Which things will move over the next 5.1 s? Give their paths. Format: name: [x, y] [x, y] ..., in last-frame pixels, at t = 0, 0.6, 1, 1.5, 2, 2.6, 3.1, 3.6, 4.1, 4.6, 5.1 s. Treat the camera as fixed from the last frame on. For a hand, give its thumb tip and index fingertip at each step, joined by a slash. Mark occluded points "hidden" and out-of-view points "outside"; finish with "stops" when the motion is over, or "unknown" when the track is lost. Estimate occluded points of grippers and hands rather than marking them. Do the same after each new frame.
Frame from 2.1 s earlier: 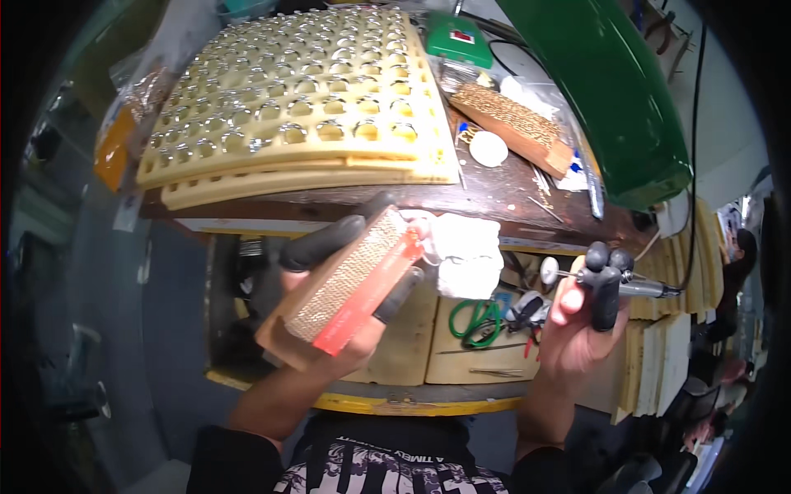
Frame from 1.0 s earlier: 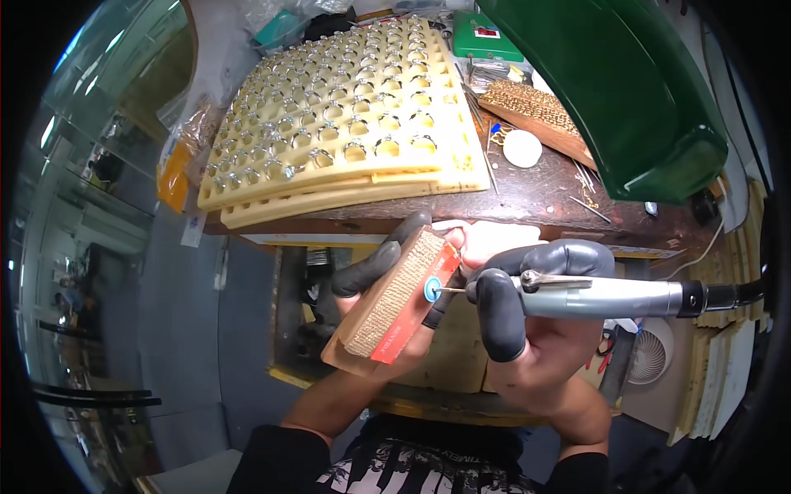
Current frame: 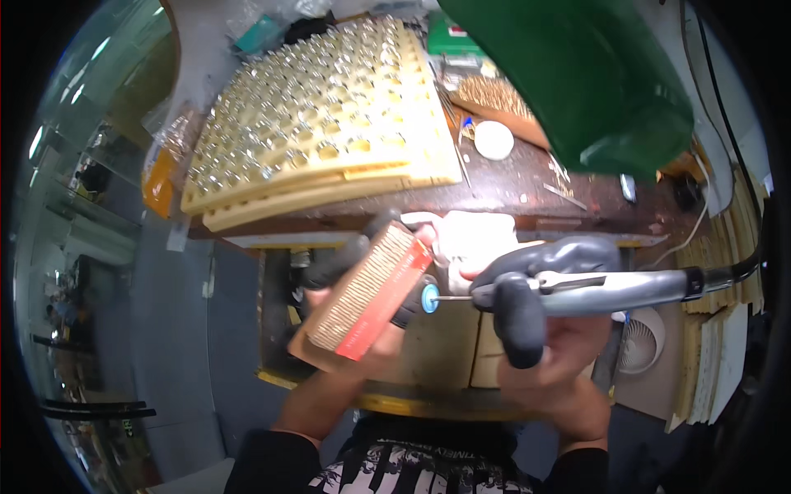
wooden block with red side and ridged top: [363, 296] [377, 335] [425, 328] stops
silver rotary tool handpiece: [593, 291] [629, 376] [625, 394] [608, 390] [572, 367] [564, 352] [568, 366] [561, 370] [588, 351] [556, 349] [556, 349]
thin mandrel with small blue sanding disc: [435, 298] [553, 410] [553, 428] [533, 423] [501, 393] [498, 397] [516, 399] [508, 406] [474, 422] [465, 448] hidden
left hand: [413, 299]/[385, 230] [392, 365]/[404, 321] [407, 355]/[440, 322] [411, 351]/[430, 330] [409, 359]/[409, 347] [482, 376]/[497, 370] [472, 387]/[493, 384] [459, 423]/[485, 407] [438, 433]/[454, 431] [425, 440]/[449, 448] [418, 438]/[452, 447]
right hand: [483, 301]/[495, 292] [599, 380]/[606, 363] [594, 405]/[598, 389] [571, 399]/[587, 379] [567, 373]/[560, 345] [587, 346]/[562, 347] [586, 356]/[578, 367] [580, 352]/[561, 365] [577, 350]/[568, 350] [485, 455]/[492, 445] [462, 441]/[471, 434]

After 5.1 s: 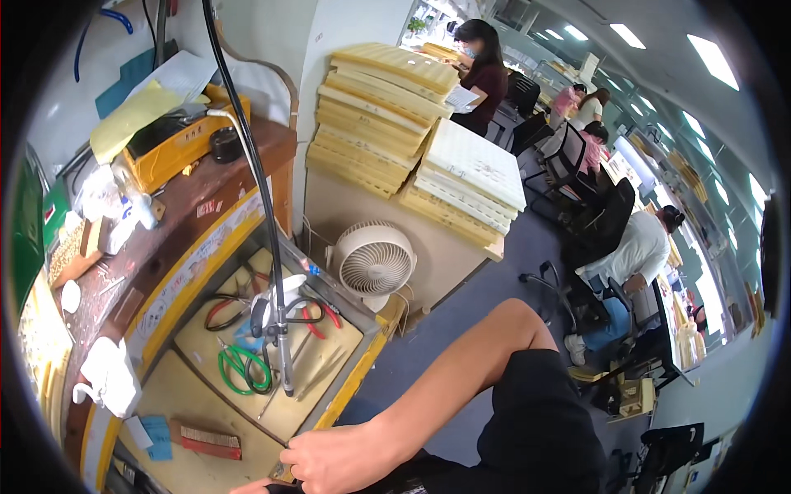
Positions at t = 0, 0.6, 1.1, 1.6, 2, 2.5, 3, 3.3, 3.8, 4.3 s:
thin mandrel with small blue sanding disc: hidden hidden hidden [288, 484] [291, 481] [277, 480] [276, 476] [270, 466] [251, 429] [237, 427]
left hand: outside outside outside/[280, 490] outside outside/[282, 492] outside/[276, 489] outside/[274, 485] [280, 487]/[264, 464] [252, 440]/[232, 430] [237, 457]/[223, 434]
right hand: [326, 483]/[324, 472] [320, 480]/[320, 471] [309, 476]/[312, 465] [305, 463]/[293, 461] [293, 471]/[290, 473] [271, 464]/[266, 471] [265, 459]/[264, 462] [256, 446]/[259, 453] [242, 422]/[238, 425] [253, 431]/[237, 404]

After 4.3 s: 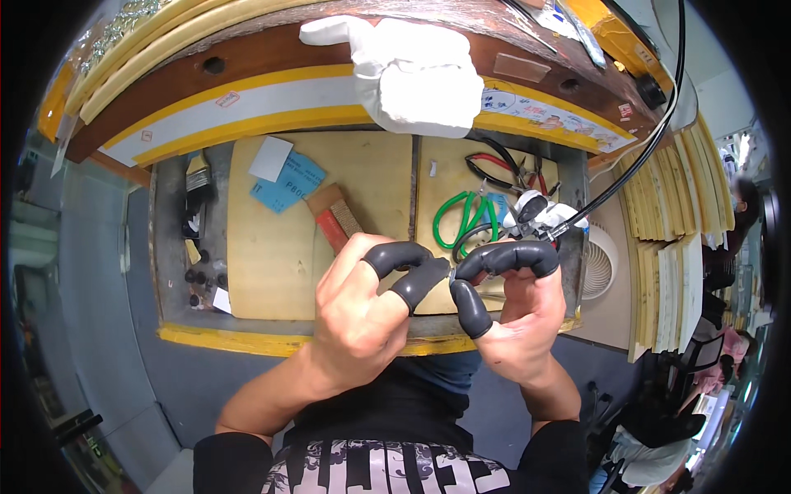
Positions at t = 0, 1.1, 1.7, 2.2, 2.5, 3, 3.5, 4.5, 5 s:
thin mandrel with small blue sanding disc: [451, 273] [457, 287] [438, 273] [444, 285] [440, 289] [418, 282] hidden hidden hidden
left hand: [391, 292]/[430, 265] [429, 293]/[424, 290] [407, 276]/[411, 272] [383, 301]/[417, 279] [387, 318]/[400, 289] [384, 315]/[399, 297] [372, 327]/[381, 313] [362, 360]/[357, 348] [341, 370]/[331, 355]
right hand: [458, 291]/[493, 259] [451, 302]/[493, 289] [448, 289]/[482, 258] [450, 297]/[471, 259] [452, 305]/[482, 267] [412, 328]/[456, 271] [427, 298]/[447, 286] [415, 271]/[483, 283] [434, 275]/[488, 276]

